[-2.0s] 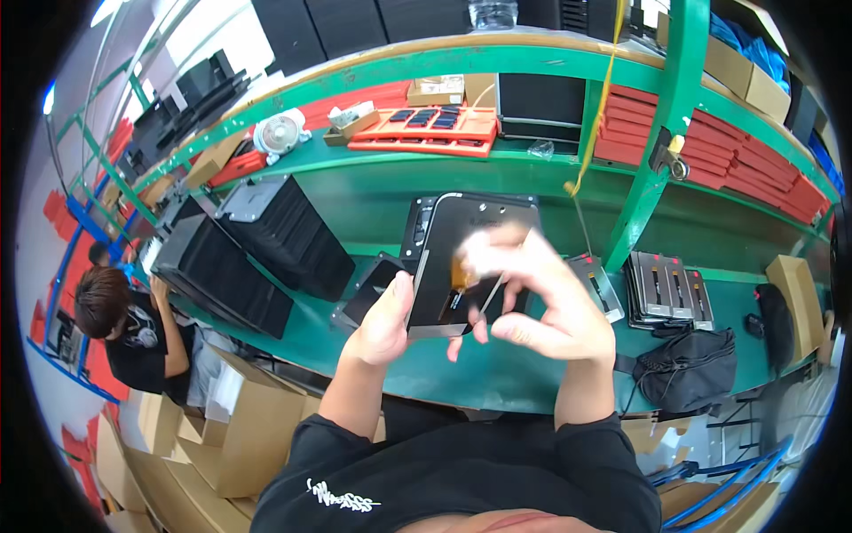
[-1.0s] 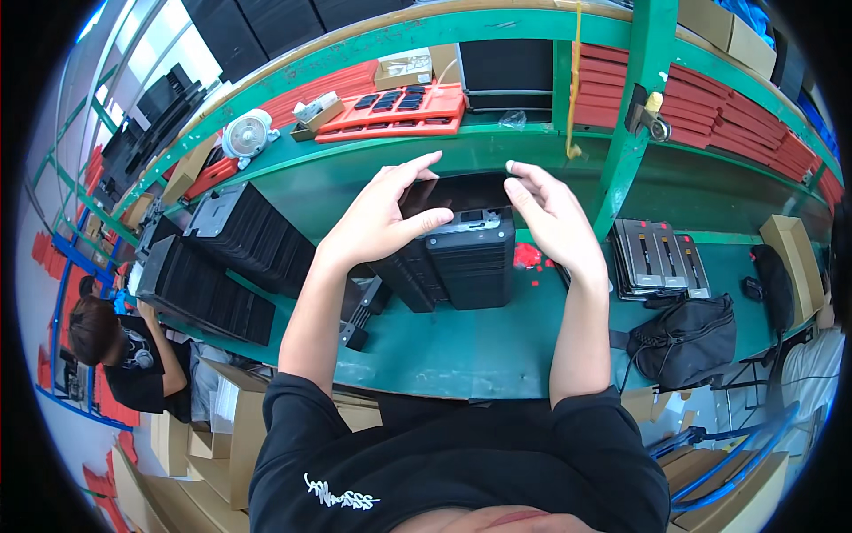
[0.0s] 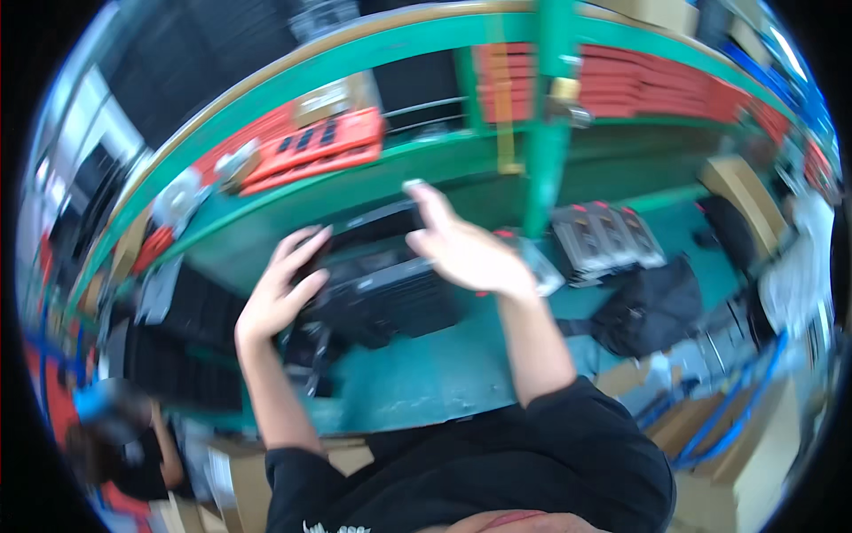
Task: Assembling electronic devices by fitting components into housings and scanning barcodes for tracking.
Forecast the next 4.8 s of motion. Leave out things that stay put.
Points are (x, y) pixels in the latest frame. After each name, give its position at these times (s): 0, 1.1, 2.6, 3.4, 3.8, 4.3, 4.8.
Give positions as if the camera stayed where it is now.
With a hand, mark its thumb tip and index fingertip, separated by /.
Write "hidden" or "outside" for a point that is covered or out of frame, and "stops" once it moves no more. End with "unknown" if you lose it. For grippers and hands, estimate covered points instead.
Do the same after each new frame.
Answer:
phone screen panel with orange flex cable: (370, 237) (338, 258) hidden hidden hidden hidden hidden
thin metal tool on a yellow cord: (510, 171) (510, 171) (353, 278) (499, 179) (548, 212) (445, 140) (445, 140)
black plastic fixture tray: (160, 289) hidden (319, 280) (355, 274) stops
left hand: (320, 278)/(327, 236) (319, 326)/(296, 261) (246, 288)/(262, 257) (308, 372)/(281, 361) (299, 385)/(271, 364) (301, 380)/(272, 360) (300, 376)/(273, 357)
right hand: (416, 240)/(419, 185) (425, 186)/(450, 143) (344, 288)/(380, 304) (494, 161)/(512, 206) (600, 164)/(535, 212) (515, 246)/(529, 251) (713, 299)/(713, 311)

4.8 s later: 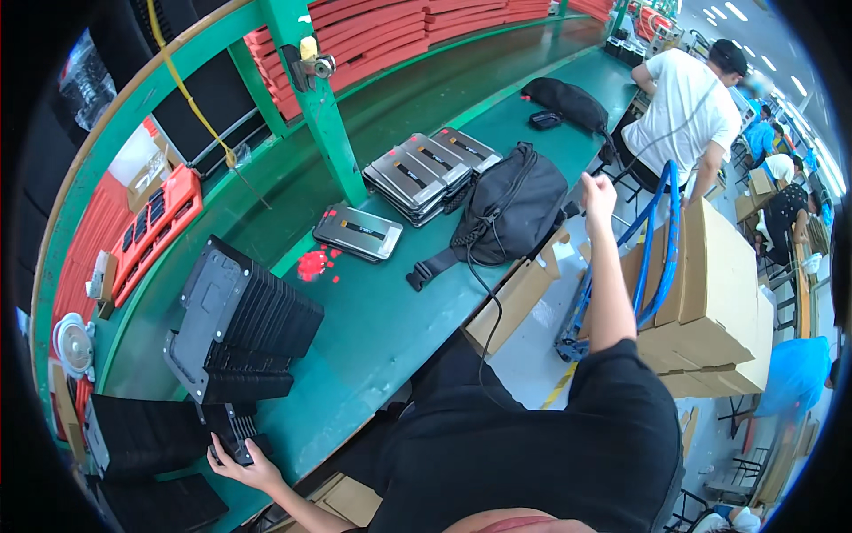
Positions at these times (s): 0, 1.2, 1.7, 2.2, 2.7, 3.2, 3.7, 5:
left hand: (243, 441)/(212, 437) (254, 443)/(218, 438) (257, 443)/(220, 437) (252, 444)/(218, 440) (253, 453)/(220, 453) (254, 455)/(219, 456) (252, 452)/(220, 452) (259, 454)/(222, 456)
right hand: (583, 173)/(589, 184) (558, 132)/(559, 140) (512, 141)/(512, 137) (499, 121)/(504, 117) (455, 126)/(448, 126) (451, 127)/(452, 126) (432, 106)/(433, 105) (456, 127)/(458, 127)

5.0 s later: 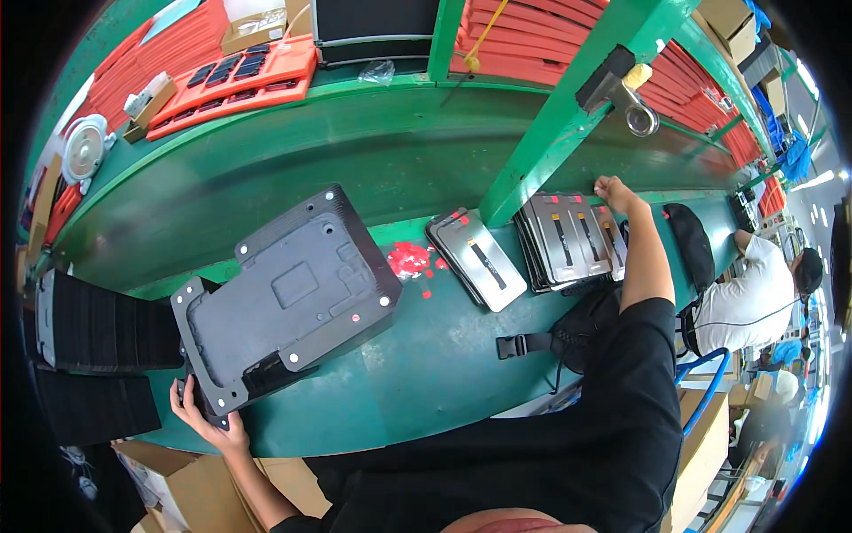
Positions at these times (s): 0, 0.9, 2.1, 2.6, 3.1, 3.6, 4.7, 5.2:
right hand: (596, 191)/(597, 192) (549, 107)/(548, 108) (598, 186)/(590, 188) (595, 190)/(583, 188) (595, 197)/(582, 191) (591, 193)/(581, 194) (418, 130)/(424, 126) (400, 103)/(401, 108)

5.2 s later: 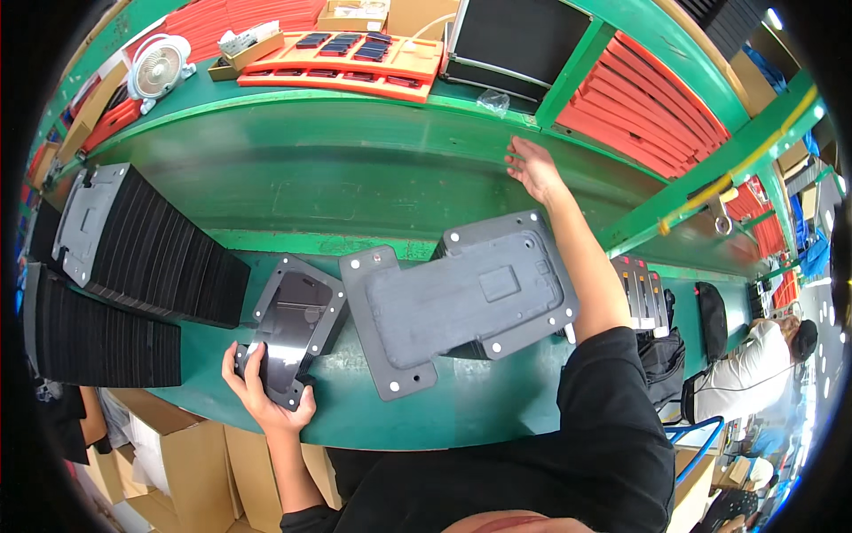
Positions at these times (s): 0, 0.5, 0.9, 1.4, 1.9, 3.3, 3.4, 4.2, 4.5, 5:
tiny component: (520, 161) (528, 155) (532, 162) (526, 150) (552, 154) (518, 143) (520, 144) (526, 152) (527, 147) (534, 150)
left hand: (311, 384)/(257, 345) (309, 379)/(258, 342) (303, 376)/(257, 341) (338, 189)/(342, 174) (555, 157)/(535, 152) (518, 138)/(504, 138) (519, 140)/(505, 139) (523, 151)/(513, 148) (523, 149)/(511, 145) (532, 154)/(519, 149)
right hand: (513, 141)/(510, 145) (535, 155)/(529, 160) (539, 162)/(533, 158) (534, 159)/(530, 137) (557, 157)/(568, 126) (532, 155)/(530, 151) (529, 153)/(526, 150) (540, 148)/(523, 154) (530, 154)/(526, 151) (530, 154)/(528, 150)

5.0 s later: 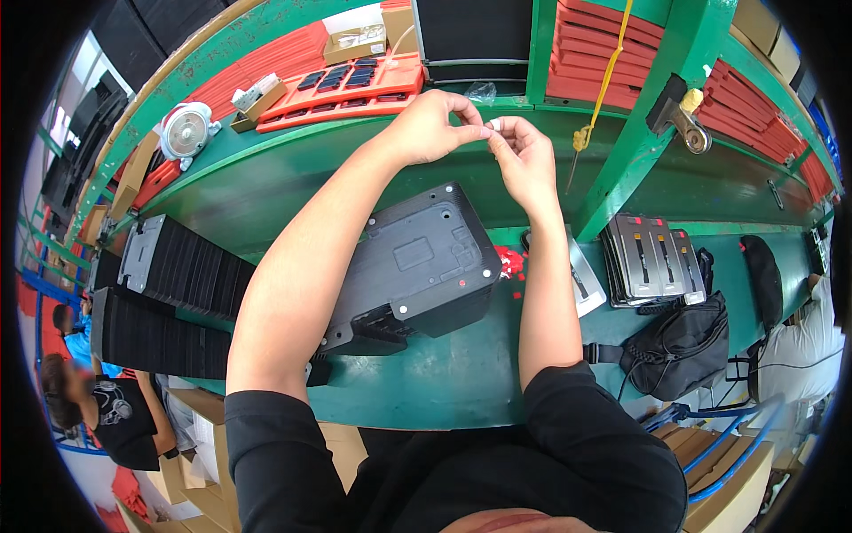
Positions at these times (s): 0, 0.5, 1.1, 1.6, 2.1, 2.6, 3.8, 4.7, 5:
phone screen panel with silver back: (635, 257) (635, 257) (635, 257) (635, 257) (635, 257) (635, 257) (635, 257) (647, 250) (501, 367)
left hand: (482, 132)/(474, 131) (461, 112)/(457, 101) (482, 123)/(476, 121) (465, 129)/(449, 123) (446, 102)/(428, 114) (452, 104)/(441, 101) (434, 126)/(420, 119) (310, 457)/(265, 346) (519, 438)/(519, 356)
right hand: (486, 133)/(485, 130) (492, 127)/(488, 127) (483, 130)/(480, 129) (480, 146)/(486, 141) (448, 205)/(450, 200) (439, 219)/(446, 214) (441, 159)/(455, 157) (634, 286)/(643, 272) (562, 415)/(567, 400)

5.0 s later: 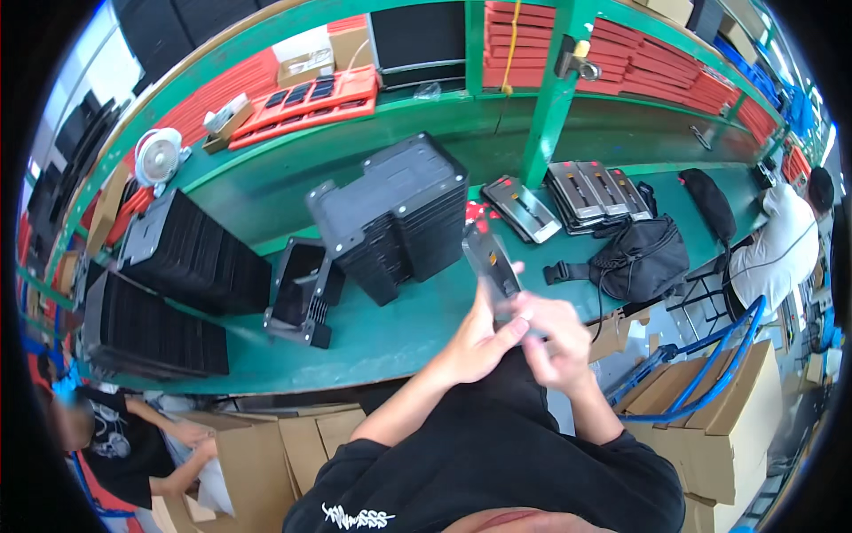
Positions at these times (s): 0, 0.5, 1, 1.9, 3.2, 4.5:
phone screen panel with silver back: (493, 266) (513, 337) (425, 300) (529, 267) (511, 272) (489, 264)
left hand: (524, 318)/(505, 259) (512, 359)/(507, 301) (431, 319)/(449, 305) (519, 286)/(535, 275) (501, 290)/(522, 289) (501, 281)/(516, 271)
right hand: (555, 306)/(555, 288) (535, 314)/(524, 311) (477, 211)/(485, 207) (518, 191)/(526, 190) (509, 210)/(517, 184) (502, 190)/(506, 190)

